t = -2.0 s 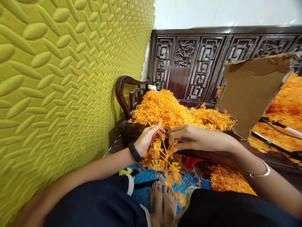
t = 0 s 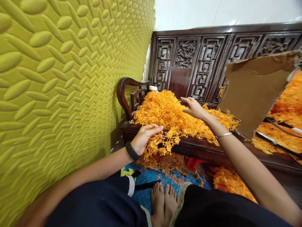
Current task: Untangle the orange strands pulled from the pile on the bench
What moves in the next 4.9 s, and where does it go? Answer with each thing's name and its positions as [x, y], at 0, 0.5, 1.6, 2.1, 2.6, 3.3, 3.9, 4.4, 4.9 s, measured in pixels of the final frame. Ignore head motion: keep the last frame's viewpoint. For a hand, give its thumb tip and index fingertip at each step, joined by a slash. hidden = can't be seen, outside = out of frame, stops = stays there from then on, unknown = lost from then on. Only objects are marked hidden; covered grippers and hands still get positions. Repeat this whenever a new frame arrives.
bunch of orange plastic strands: [161, 143] [159, 146] [160, 160] [144, 165] [162, 155] [157, 154] [158, 162] [157, 154] [157, 150]
small orange plastic sprig: hidden hidden hidden [197, 146] [198, 94] hidden hidden hidden hidden
left hand: [164, 127]/[161, 132] [166, 129]/[162, 136] [176, 152]/[166, 157] [166, 164]/[152, 162] [174, 141]/[174, 143] [165, 142]/[170, 138] [172, 158]/[162, 159] [169, 132]/[167, 140] [163, 128]/[165, 133]
right hand: [181, 107]/[181, 98] [168, 138]/[170, 139] [172, 147]/[176, 147] [195, 143]/[199, 152] [192, 97]/[196, 90] [169, 133]/[170, 135] [180, 144]/[181, 147] [189, 99]/[194, 94] [167, 136]/[163, 133]

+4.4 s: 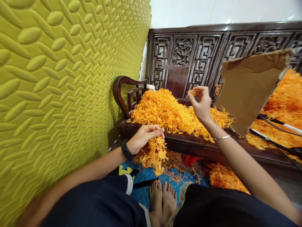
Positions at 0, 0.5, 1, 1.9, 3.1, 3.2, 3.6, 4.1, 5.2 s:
bunch of orange plastic strands: [155, 153] [155, 149] [156, 154] [151, 173] [162, 151] [162, 151] [159, 149] [158, 154] [146, 178]
left hand: [166, 130]/[164, 139] [160, 126]/[163, 132] [168, 143]/[166, 136] [169, 165]/[162, 164] [164, 128]/[170, 131] [163, 128]/[170, 129] [162, 129]/[168, 129] [166, 138]/[168, 134] [167, 172]/[159, 181]
right hand: [186, 98]/[191, 93] [164, 134]/[161, 131] [161, 140]/[166, 137] [176, 147]/[176, 155] [198, 111]/[201, 110] [206, 101]/[207, 98] [179, 109]/[181, 107] [166, 145]/[168, 143] [196, 152]/[192, 157]

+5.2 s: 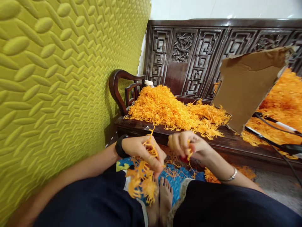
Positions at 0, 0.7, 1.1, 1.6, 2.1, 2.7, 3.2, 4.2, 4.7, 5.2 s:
bunch of orange plastic strands: [143, 175] [158, 145] [154, 148] [153, 150] [150, 158] [151, 160] [159, 149] [151, 154] [143, 168] [144, 167]
small orange plastic sprig: hidden hidden hidden hidden hidden [169, 143] [191, 96] hidden hidden hidden
left hand: [165, 169]/[157, 178] [166, 147]/[158, 136] [168, 149]/[157, 136] [168, 141]/[162, 135] [167, 144]/[164, 144] [166, 151]/[162, 152] [165, 132]/[164, 137] [168, 142]/[161, 139] [164, 158]/[156, 159] [165, 168]/[155, 166]
right hand: [195, 149]/[190, 154] [173, 110]/[174, 107] [163, 142]/[167, 141] [162, 133]/[164, 134] [165, 140]/[167, 140] [172, 142]/[169, 142] [192, 99]/[194, 95] [166, 135]/[169, 138] [173, 152]/[173, 158] [176, 161]/[178, 164]

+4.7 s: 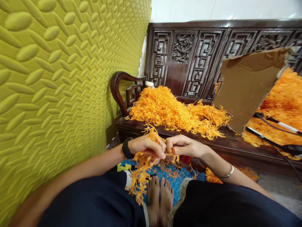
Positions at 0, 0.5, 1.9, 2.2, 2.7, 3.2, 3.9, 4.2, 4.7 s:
bunch of orange plastic strands: [143, 168] [144, 167] [155, 151] [151, 157] [149, 159] [148, 158] [151, 165] [150, 161] [157, 145]
left hand: [164, 158]/[156, 158] [164, 167]/[155, 165] [167, 135]/[167, 141] [171, 146]/[165, 144] [174, 147]/[166, 150] [174, 138]/[159, 148] [177, 135]/[161, 144] [166, 130]/[156, 142] [158, 123]/[164, 129]
right hand: [173, 152]/[172, 158] [176, 160]/[177, 164] [171, 111]/[170, 111] [157, 142]/[151, 138] [163, 135]/[158, 136] [177, 126]/[178, 127] [189, 118]/[191, 119] [236, 93]/[238, 93] [179, 100]/[182, 91]

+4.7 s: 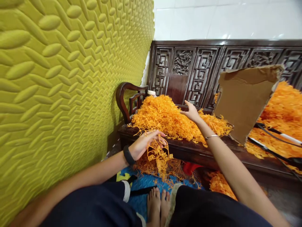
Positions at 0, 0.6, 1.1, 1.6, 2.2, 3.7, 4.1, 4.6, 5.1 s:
bunch of orange plastic strands: [159, 153] [162, 149] [162, 157] [156, 162] [158, 166] [161, 151] [155, 156] [155, 160] [154, 167]
left hand: [160, 131]/[166, 138] [158, 128]/[160, 126] [169, 146]/[165, 139] [171, 158]/[165, 152] [177, 163]/[170, 160] [154, 126]/[161, 130] [162, 133]/[164, 137] [172, 146]/[168, 153] [176, 160]/[173, 166]
right hand: [180, 109]/[183, 101] [170, 148]/[170, 147] [166, 149]/[165, 147] [171, 152]/[170, 153] [173, 167]/[174, 172] [158, 138]/[154, 135] [159, 147]/[156, 144] [168, 150]/[168, 151] [179, 159]/[178, 160]

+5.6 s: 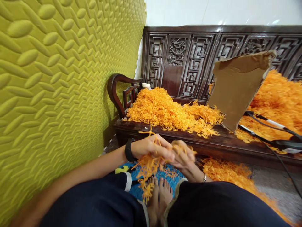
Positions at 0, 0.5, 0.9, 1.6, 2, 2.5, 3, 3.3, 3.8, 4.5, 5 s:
bunch of orange plastic strands: [149, 164] [157, 154] [157, 146] [155, 149] [150, 153] [155, 152] [155, 140] [154, 137] [152, 140] [155, 143] [156, 152]
small orange plastic sprig: hidden hidden hidden hidden [165, 141] [198, 99] hidden hidden hidden hidden hidden
left hand: [172, 154]/[166, 157] [159, 122]/[166, 134] [149, 117]/[159, 124] [165, 141]/[161, 132] [169, 150]/[161, 147] [163, 133]/[160, 135] [152, 121]/[156, 123] [147, 118]/[152, 120] [163, 135]/[158, 127] [166, 146]/[167, 144] [168, 158]/[163, 160]
right hand: [192, 155]/[186, 161] [186, 99]/[191, 89] [169, 120]/[168, 121] [164, 138]/[163, 141] [165, 143]/[167, 144] [197, 105]/[203, 99] [178, 109]/[177, 109] [163, 150]/[164, 144] [160, 141]/[164, 142] [166, 142]/[169, 143] [178, 153]/[174, 154]

